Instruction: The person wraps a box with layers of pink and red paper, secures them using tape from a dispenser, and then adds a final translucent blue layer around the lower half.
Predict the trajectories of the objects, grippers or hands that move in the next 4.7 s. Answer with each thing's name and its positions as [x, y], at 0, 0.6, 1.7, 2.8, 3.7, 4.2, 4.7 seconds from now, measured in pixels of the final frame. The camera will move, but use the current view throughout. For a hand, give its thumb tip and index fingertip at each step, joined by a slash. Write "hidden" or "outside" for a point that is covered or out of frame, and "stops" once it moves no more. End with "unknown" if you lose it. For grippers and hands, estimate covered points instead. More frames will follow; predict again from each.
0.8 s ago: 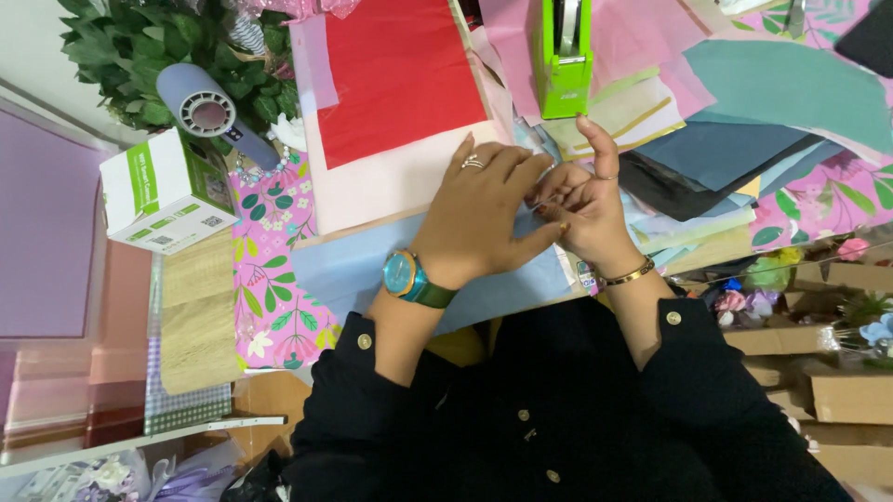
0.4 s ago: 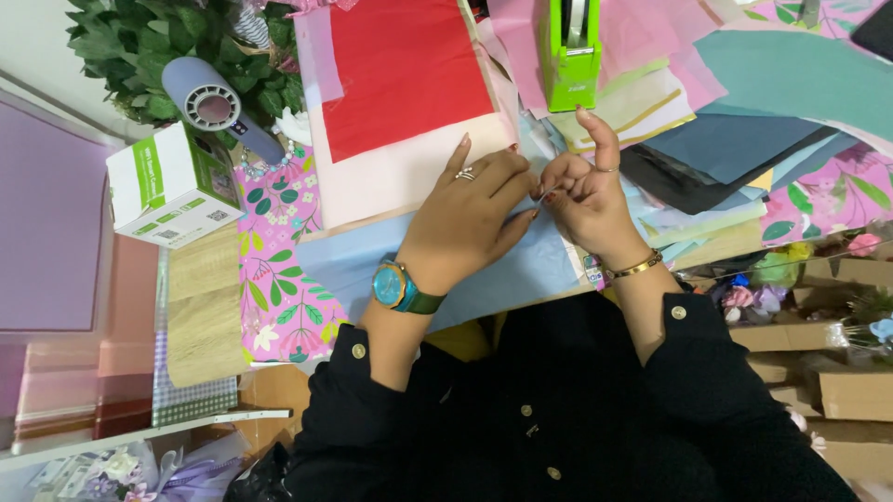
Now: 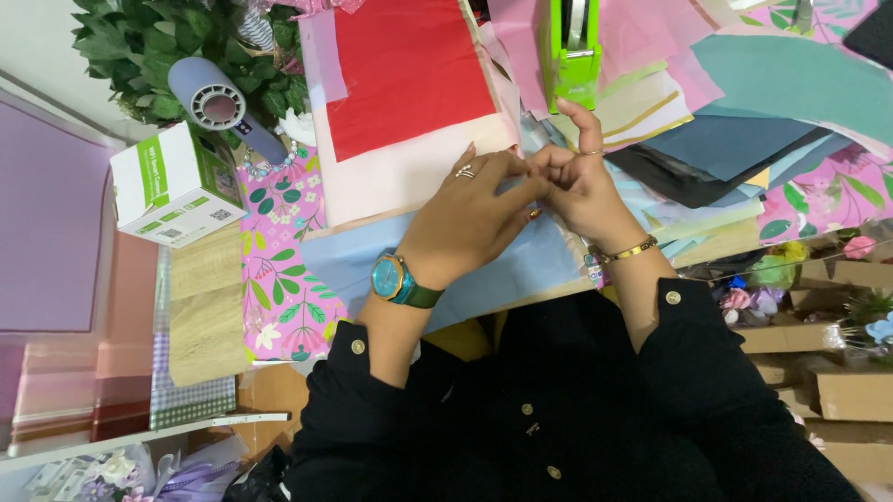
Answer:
translucent blue paper sheet: [446, 265] [441, 253] [446, 240] [442, 243] [445, 255] [446, 255] [431, 260]
piece of clear tape: [537, 176] [572, 127] [556, 169] [533, 180] [528, 167] hidden hidden
left hand: [535, 211]/[541, 181] [532, 202]/[534, 186] [535, 181]/[538, 179] [529, 182]/[535, 181] [528, 184]/[542, 183] [526, 186]/[537, 184] [548, 211]/[537, 181]
right hand: [526, 184]/[565, 100] [570, 137]/[571, 132] [565, 164]/[554, 163] [532, 187]/[531, 189] [521, 181]/[525, 139] [518, 163]/[521, 142] [608, 36]/[602, 37]

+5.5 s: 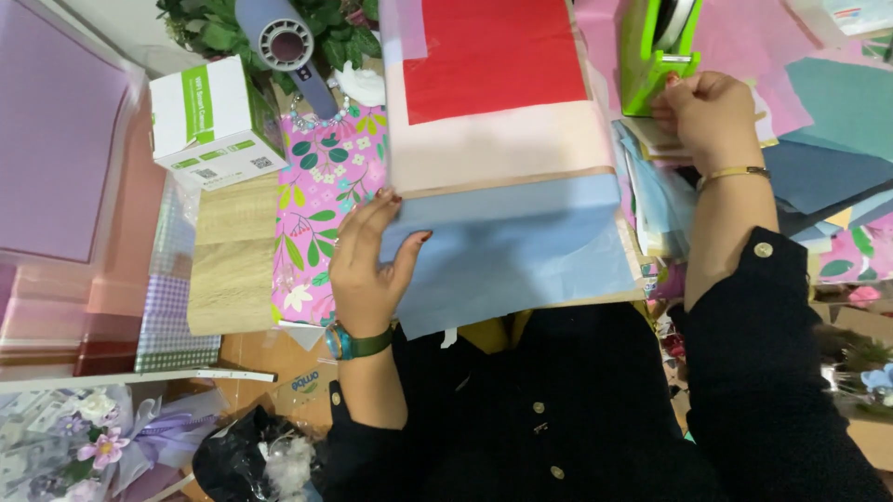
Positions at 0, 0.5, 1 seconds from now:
translucent blue paper sheet: [509, 248] [502, 243] [478, 255]
piece of clear tape: [675, 70] [658, 54] [393, 198]
left hand: [427, 229]/[397, 203] [391, 229]/[391, 216] [393, 209]/[396, 220]
right hand: [669, 87]/[666, 99] [667, 40]/[672, 44] [414, 195]/[417, 195]

